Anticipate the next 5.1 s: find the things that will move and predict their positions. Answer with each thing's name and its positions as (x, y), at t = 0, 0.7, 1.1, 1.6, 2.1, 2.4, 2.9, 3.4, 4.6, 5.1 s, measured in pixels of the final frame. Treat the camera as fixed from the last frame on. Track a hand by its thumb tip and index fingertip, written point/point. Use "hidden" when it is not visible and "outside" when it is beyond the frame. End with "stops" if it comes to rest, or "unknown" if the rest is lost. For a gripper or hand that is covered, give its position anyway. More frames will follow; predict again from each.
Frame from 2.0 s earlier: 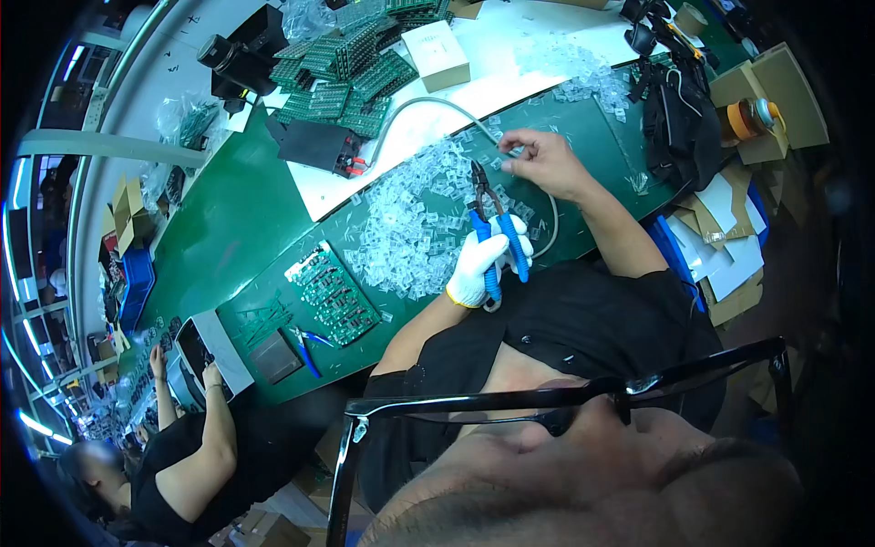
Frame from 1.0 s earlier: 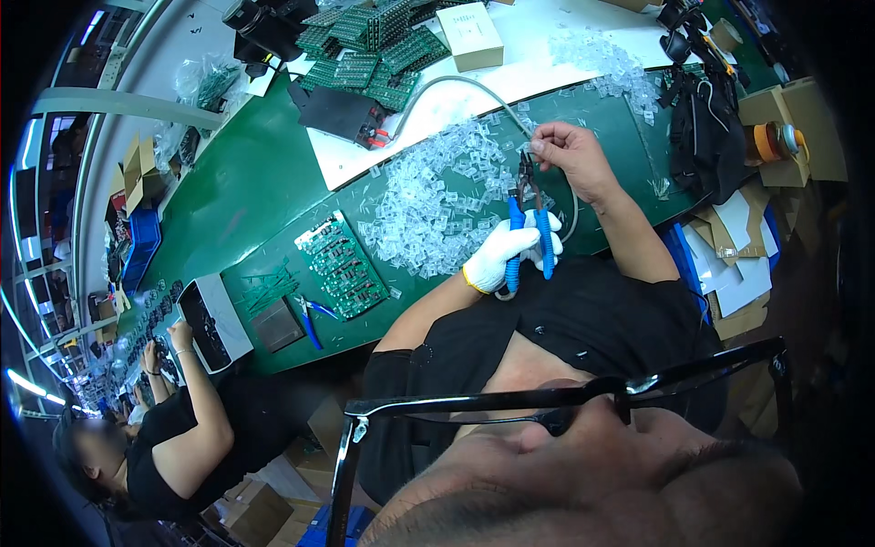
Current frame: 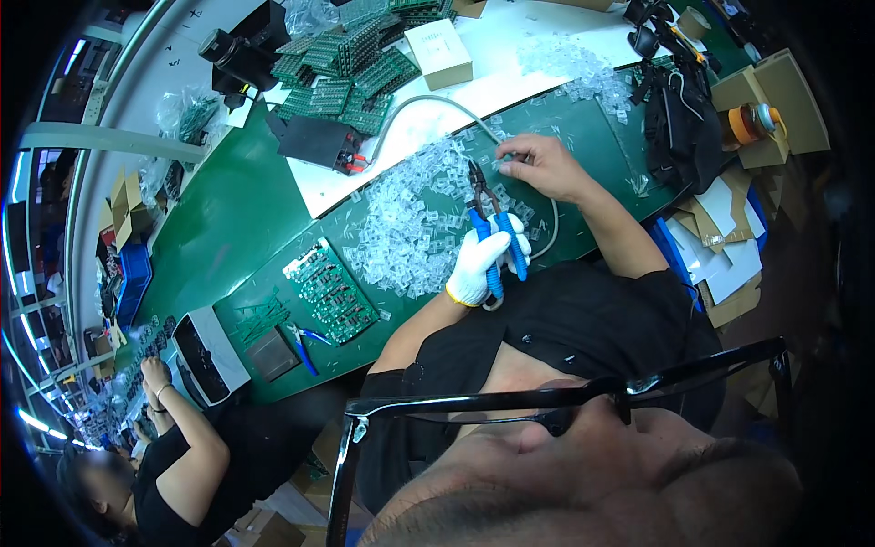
blue-handled cutting pliers: (487, 215) (495, 216) (504, 216) (509, 218) (508, 218) (507, 218) (507, 218) (508, 219) (497, 218) (489, 216)
small clear plastic piece: hidden (554, 114) (519, 148) (509, 163) (508, 161) (520, 150) (507, 158) (505, 161) (496, 161) hidden
left hand: (504, 234)/(518, 225) (503, 234)/(525, 227) (511, 236)/(530, 230) (519, 243)/(537, 234) (520, 242)/(536, 233) (517, 242)/(534, 232) (517, 240)/(534, 232) (517, 241)/(536, 233) (517, 235)/(525, 234) (506, 233)/(521, 226)
right hand: (507, 161)/(504, 152) (551, 117)/(550, 103) (526, 152)/(518, 137) (516, 166)/(506, 137) (515, 165)/(507, 143) (521, 152)/(510, 132) (518, 158)/(506, 152) (511, 163)/(507, 162) (500, 160)/(499, 155) (560, 97)/(560, 84)

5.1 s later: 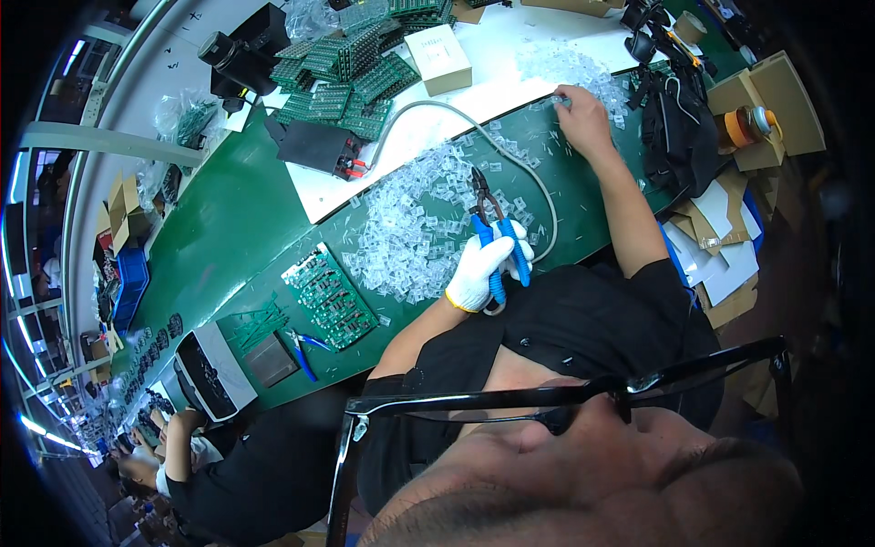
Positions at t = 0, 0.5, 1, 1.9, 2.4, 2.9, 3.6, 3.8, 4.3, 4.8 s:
blue-handled cutting pliers: (489, 222) (495, 222) (507, 226) (492, 222) (493, 221) (502, 222) stops
small clear plastic piece: (558, 100) (553, 120) (505, 168) (523, 147) hidden hidden hidden hidden hidden hidden
small clear plastic piece: hidden hidden hidden hidden (546, 106) (542, 124) (502, 165) stops
right hand: (559, 103)/(559, 91) (554, 113)/(551, 103) (514, 167)/(506, 150) (524, 150)/(519, 135) (547, 111)/(545, 104) (545, 128)/(540, 118) (509, 164)/(499, 158) stops

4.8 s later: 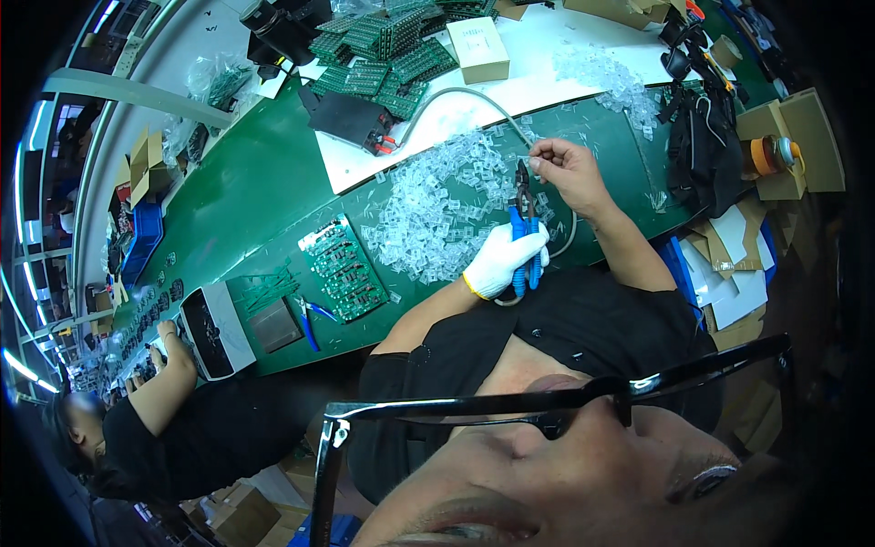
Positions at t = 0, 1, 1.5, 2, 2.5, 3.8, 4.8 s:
blue-handled cutting pliers: (525, 216) (525, 218) (511, 208) (510, 188) (516, 202) (520, 212) (526, 216)
small clear plastic piece: hidden hidden hidden hidden (596, 102) (542, 144) (530, 163)
left hand: (540, 238)/(548, 237) (542, 238)/(546, 237) (521, 228)/(533, 217) (522, 216)/(534, 212) (525, 224)/(538, 220) (528, 231)/(543, 229) (532, 236)/(550, 233)

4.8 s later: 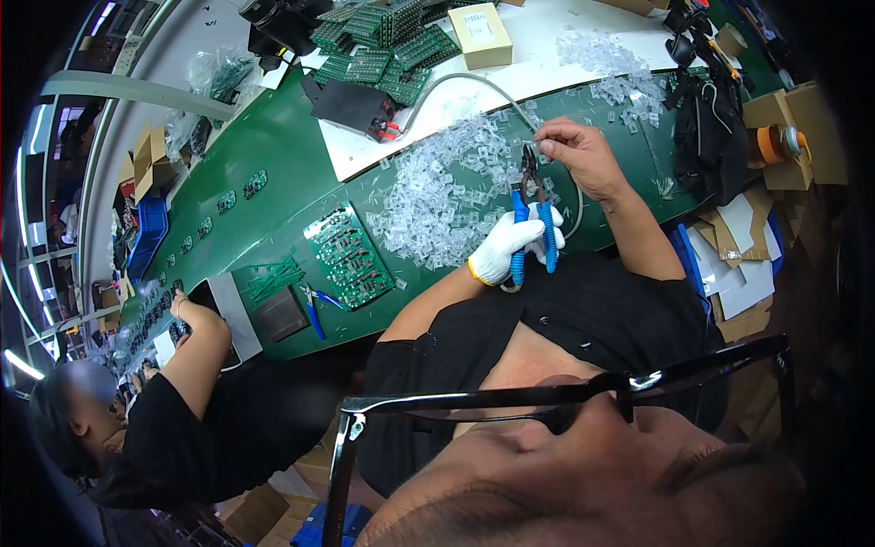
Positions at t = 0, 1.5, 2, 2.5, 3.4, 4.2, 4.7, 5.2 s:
blue-handled cutting pliers: (532, 201) (518, 195) (514, 197) (511, 194) (531, 200) (521, 199) stops
small clear plastic piece: hidden hidden hidden (608, 104) (529, 144) (532, 142) hidden hidden
left hand: (538, 221)/(556, 218) (530, 213)/(543, 208) (522, 209)/(542, 203) (515, 204)/(540, 201) (534, 218)/(557, 216) (539, 216)/(545, 216) (526, 217)/(542, 212) (529, 218)/(547, 215)
right hand: (543, 147)/(536, 135) (537, 149)/(535, 134) (535, 148)/(532, 133) (617, 116)/(610, 106) (535, 143)/(528, 137) (536, 142)/(531, 141) (595, 132)/(593, 117) (600, 131)/(599, 120)

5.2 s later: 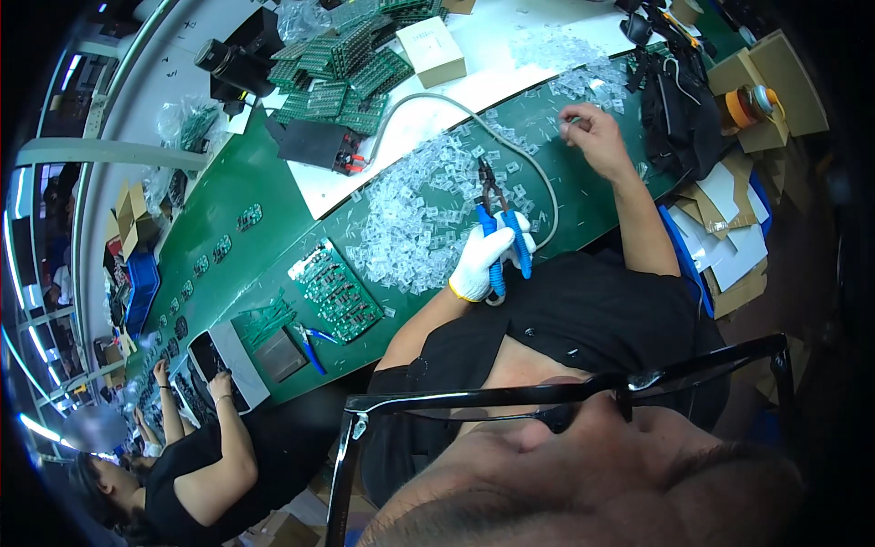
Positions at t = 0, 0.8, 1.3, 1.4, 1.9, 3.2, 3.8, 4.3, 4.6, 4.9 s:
small clear plastic piece: (567, 126) (506, 157) (504, 158) (505, 158) (505, 154) hidden hidden hidden hidden hidden
right hand: (566, 128)/(562, 116) (514, 159)/(509, 140) (512, 159)/(504, 146) (511, 159)/(504, 148) (510, 155)/(502, 144) (510, 148)/(502, 143) (510, 146)/(497, 141) (508, 146)/(499, 141) (505, 149)/(500, 145) (503, 155)/(501, 154)

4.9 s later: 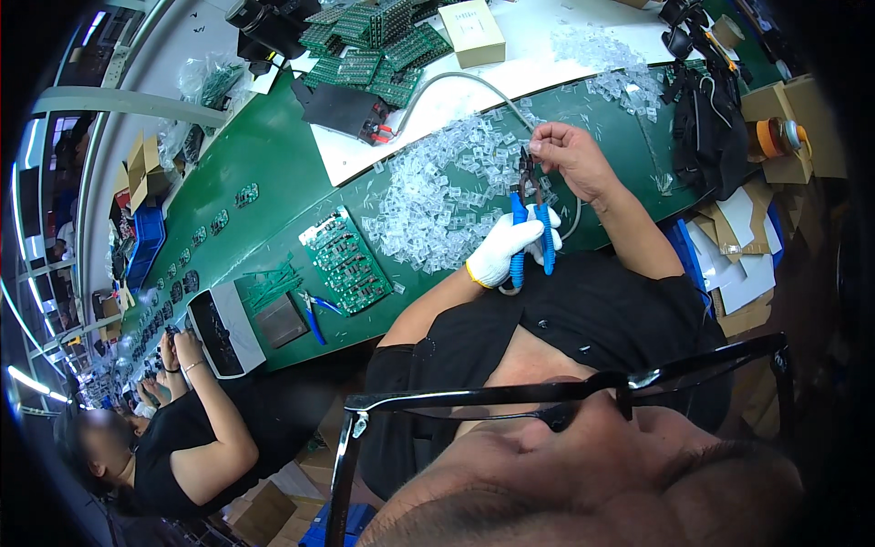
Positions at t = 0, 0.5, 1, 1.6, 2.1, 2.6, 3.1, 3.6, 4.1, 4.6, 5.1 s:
blue-handled cutting pliers: (529, 202) (519, 200) (511, 194) (511, 199) (527, 200) (530, 202) (531, 203) (512, 195) (504, 195) (508, 194) (522, 200)
small clear plastic piece: hidden hidden hidden (619, 97) (545, 133) (533, 144) (528, 148) (523, 145) hidden hidden hidden
small clear plastic piece: hidden hidden hidden hidden hidden hidden hidden hidden hidden (609, 105) (553, 129)
left hand: (537, 223)/(555, 220) (539, 216)/(544, 219) (521, 210)/(537, 207) (522, 214)/(538, 210) (537, 222)/(552, 215) (539, 225)/(555, 220) (542, 223)/(554, 219) (525, 210)/(539, 207) (511, 208)/(534, 204) (515, 208)/(538, 205) (526, 214)/(549, 213)
right hand: (534, 145)/(532, 144) (531, 148)/(531, 146) (535, 142)/(532, 127) (617, 103)/(620, 90) (553, 132)/(542, 120) (540, 145)/(534, 137) (533, 149)/(528, 143) (530, 149)/(526, 141) (585, 125)/(582, 108) (612, 112)/(610, 100) (555, 132)/(548, 116)

